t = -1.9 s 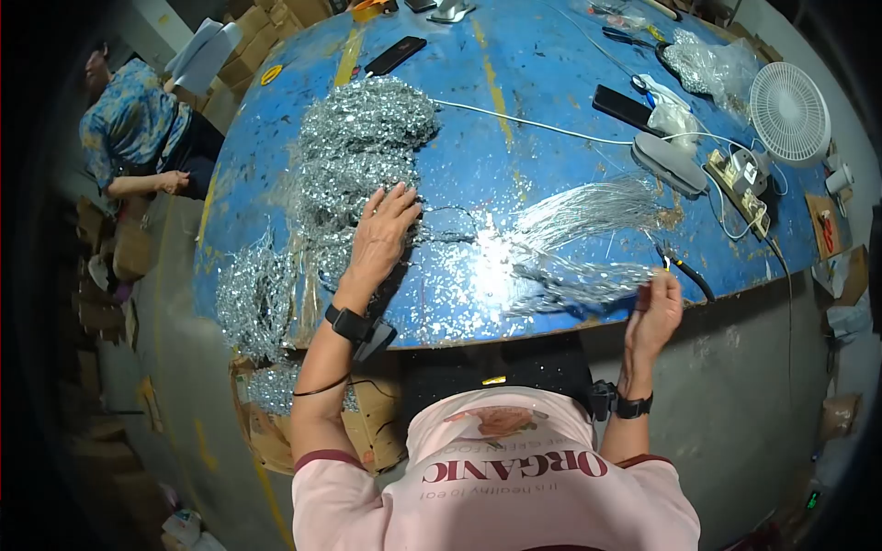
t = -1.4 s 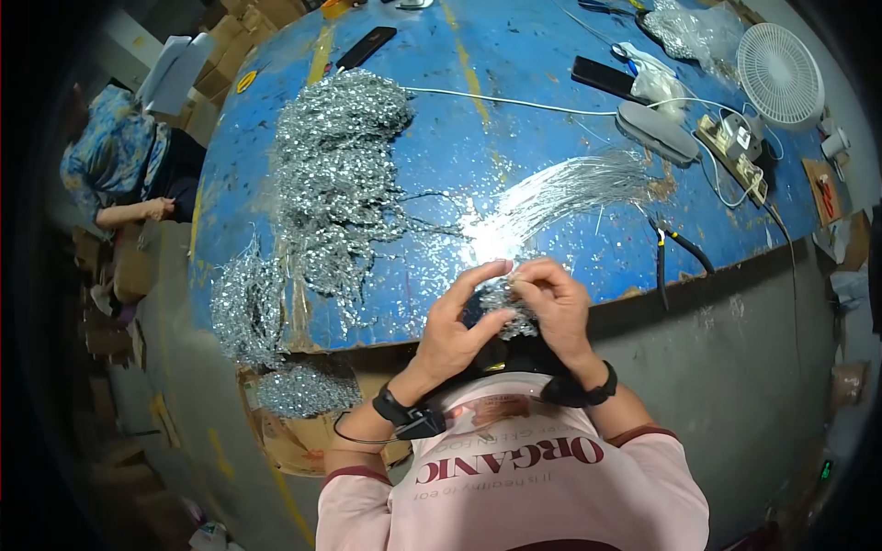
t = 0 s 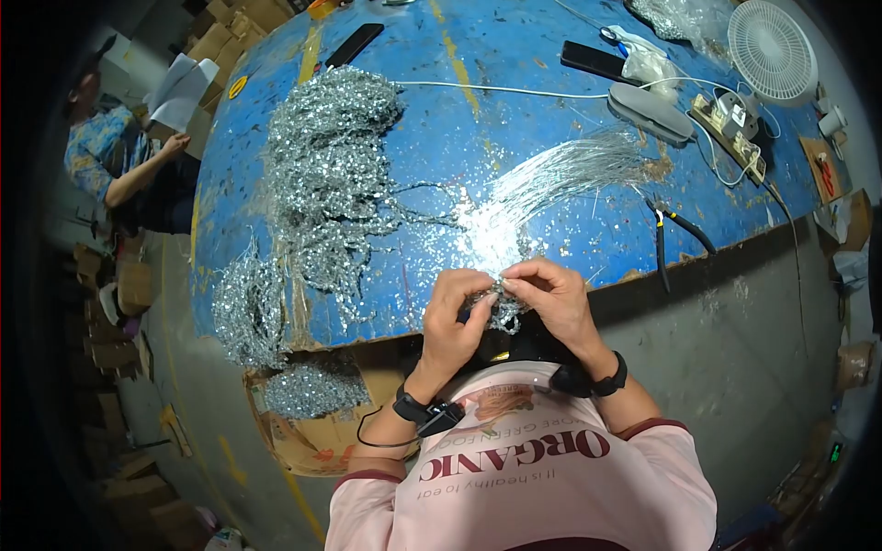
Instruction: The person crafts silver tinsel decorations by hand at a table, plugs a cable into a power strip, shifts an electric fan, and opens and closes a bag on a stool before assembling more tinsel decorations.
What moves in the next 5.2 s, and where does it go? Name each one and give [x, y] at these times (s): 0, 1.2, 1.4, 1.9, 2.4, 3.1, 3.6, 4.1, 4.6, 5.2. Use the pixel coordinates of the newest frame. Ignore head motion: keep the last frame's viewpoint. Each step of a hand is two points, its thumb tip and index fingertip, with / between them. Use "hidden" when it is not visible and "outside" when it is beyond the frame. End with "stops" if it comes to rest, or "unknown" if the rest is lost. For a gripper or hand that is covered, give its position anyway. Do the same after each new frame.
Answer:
small bunch of silver tinsel strands: [502, 306] [498, 294] [502, 298] [492, 306] [489, 310] [496, 324] [495, 324] [494, 318] [492, 324] [489, 313]
left hand: [486, 297]/[484, 281] [480, 283]/[481, 277] [485, 283]/[485, 275] [486, 279]/[487, 268] [490, 289]/[490, 277] [509, 316]/[512, 310] [494, 295]/[501, 288] [477, 296]/[480, 283] [481, 302]/[480, 297] [473, 285]/[472, 277]
right hand: [513, 284]/[508, 276] [615, 242]/[606, 242] [530, 270]/[531, 262] [509, 279]/[510, 272] [505, 284]/[498, 259] [519, 313]/[520, 305] [506, 298]/[504, 295] [505, 295]/[507, 293] [504, 292]/[504, 290] [498, 281]/[496, 279]

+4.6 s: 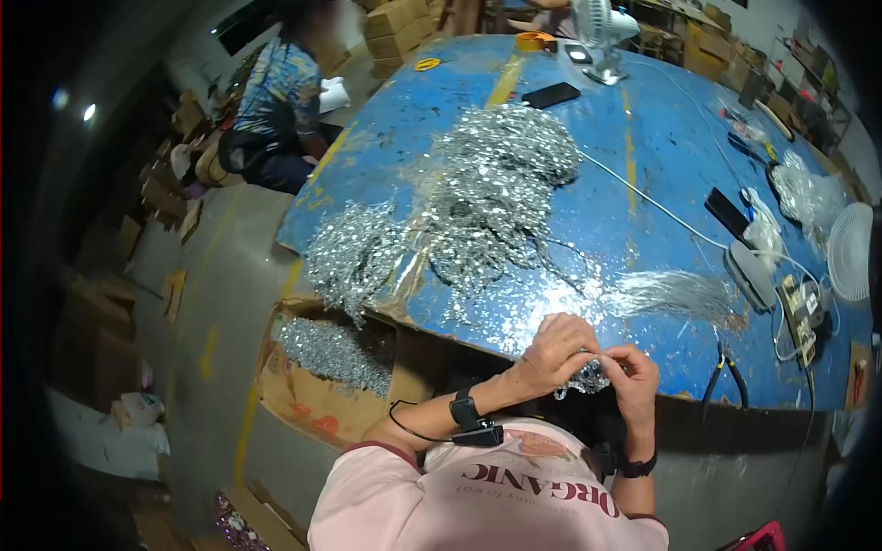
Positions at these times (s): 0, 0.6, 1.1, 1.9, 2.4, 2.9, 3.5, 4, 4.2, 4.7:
left hand: [591, 356]/[593, 352] [585, 341]/[588, 335] [584, 347]/[586, 340] [582, 354]/[586, 347] [580, 351]/[582, 342] [581, 349]/[584, 341] [578, 352]/[579, 344] [575, 352]/[574, 346] [573, 349]/[572, 345] [569, 346]/[570, 341]
right hand: [602, 359]/[602, 358] [602, 349]/[600, 346] [601, 349]/[599, 348] [596, 355]/[596, 354] [595, 351]/[594, 351] [597, 346]/[593, 351] [593, 348]/[590, 354] [589, 349]/[587, 353] [585, 350]/[583, 352] [582, 350]/[582, 350]

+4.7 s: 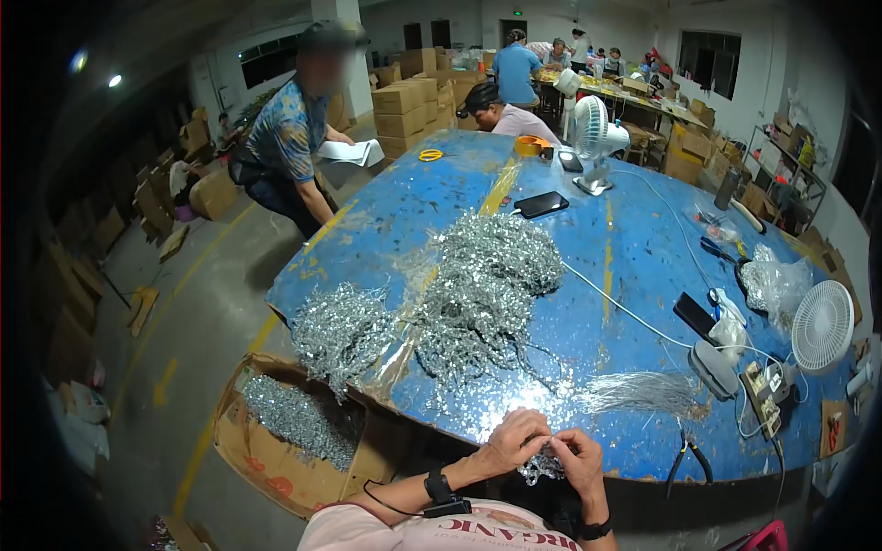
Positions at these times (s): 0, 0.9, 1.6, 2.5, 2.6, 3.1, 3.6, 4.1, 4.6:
small bunch of silver tinsel strands: [542, 466] [545, 461] [547, 461] [556, 455] [558, 453] [557, 454] [554, 452] [555, 464] [555, 465]
left hand: [543, 438]/[545, 433] [545, 434]/[547, 429] [547, 436]/[549, 429] [554, 427]/[555, 423] [555, 429]/[556, 425] [558, 430]/[562, 425] [560, 424]/[561, 424] [558, 426]/[560, 433] [566, 420]/[568, 419]
right hand: [554, 442]/[553, 441] [556, 440]/[557, 436] [559, 440]/[560, 435] [564, 443]/[566, 426] [571, 436]/[574, 420] [570, 438]/[573, 430] [571, 436]/[577, 427] [566, 439]/[570, 430] [574, 433]/[582, 432]

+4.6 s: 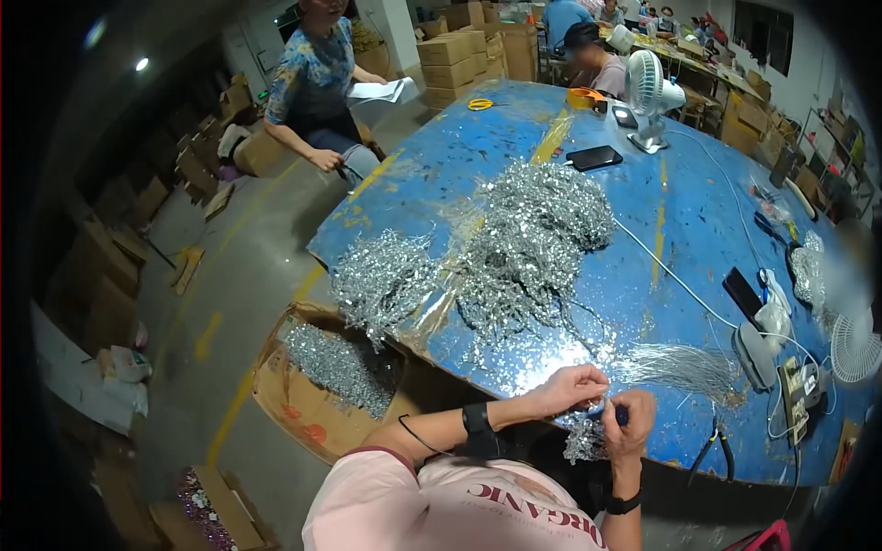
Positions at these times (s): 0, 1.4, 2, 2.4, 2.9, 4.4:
small bunch of silver tinsel strands: [584, 435] [599, 437] [600, 440] [600, 436] [583, 442] [602, 432]
left hand: [603, 389]/[605, 388] [615, 407]/[616, 403] [616, 404]/[614, 405] [614, 405]/[614, 406] [615, 409]/[619, 399] [604, 399]/[611, 393]
right hand: [609, 403]/[617, 404] [628, 406]/[629, 408] [624, 411]/[625, 413] [627, 407]/[624, 410] [624, 402]/[622, 409] [616, 403]/[615, 406]

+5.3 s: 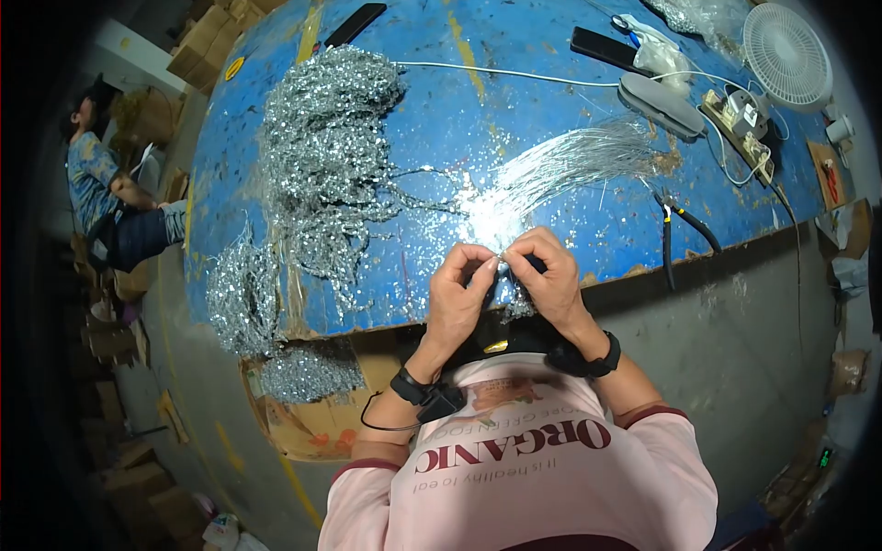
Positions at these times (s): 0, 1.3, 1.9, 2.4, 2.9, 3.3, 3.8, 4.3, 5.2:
small bunch of silver tinsel strands: [511, 299] [515, 305] [513, 301] [513, 307] [507, 316] [503, 315] stops
left hand: [493, 265]/[491, 262] [492, 263]/[494, 256] [496, 265]/[496, 258] [482, 258]/[485, 258] [492, 262]/[493, 256] [483, 266]/[483, 262] [473, 279]/[477, 270] [489, 281]/[479, 246] [473, 279]/[470, 282]
right hand: [508, 258]/[513, 257] [509, 264]/[516, 255] [511, 264]/[516, 258] [507, 268]/[506, 259] [513, 269]/[510, 261] [507, 271]/[505, 265] [506, 277]/[503, 271] [499, 277]/[497, 272] [498, 279]/[497, 275]

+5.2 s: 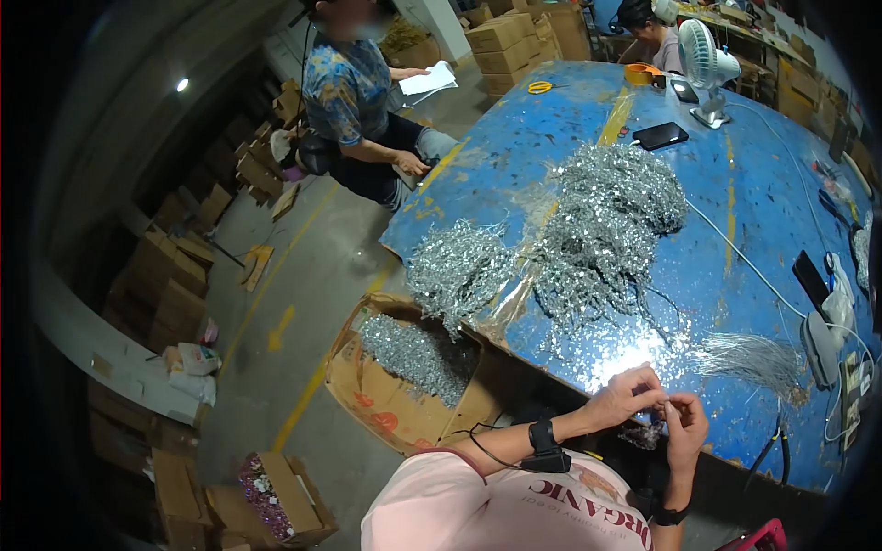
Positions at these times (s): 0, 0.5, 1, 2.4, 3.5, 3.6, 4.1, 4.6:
small bunch of silver tinsel strands: [641, 433] [642, 436] [658, 435] [729, 405] stops
left hand: [658, 395]/[654, 395] [667, 400]/[662, 406] [656, 380]/[659, 374] [661, 384]/[666, 380] [655, 377]/[657, 373] [655, 376]/[656, 373] [655, 386]/[656, 384] [649, 389]/[650, 383]
right hand: [667, 406]/[668, 403] [670, 411]/[672, 412] [674, 402]/[674, 400] [669, 397]/[684, 373] [672, 395]/[675, 390] [671, 394]/[676, 389] [666, 397]/[669, 393] [664, 400]/[665, 393]

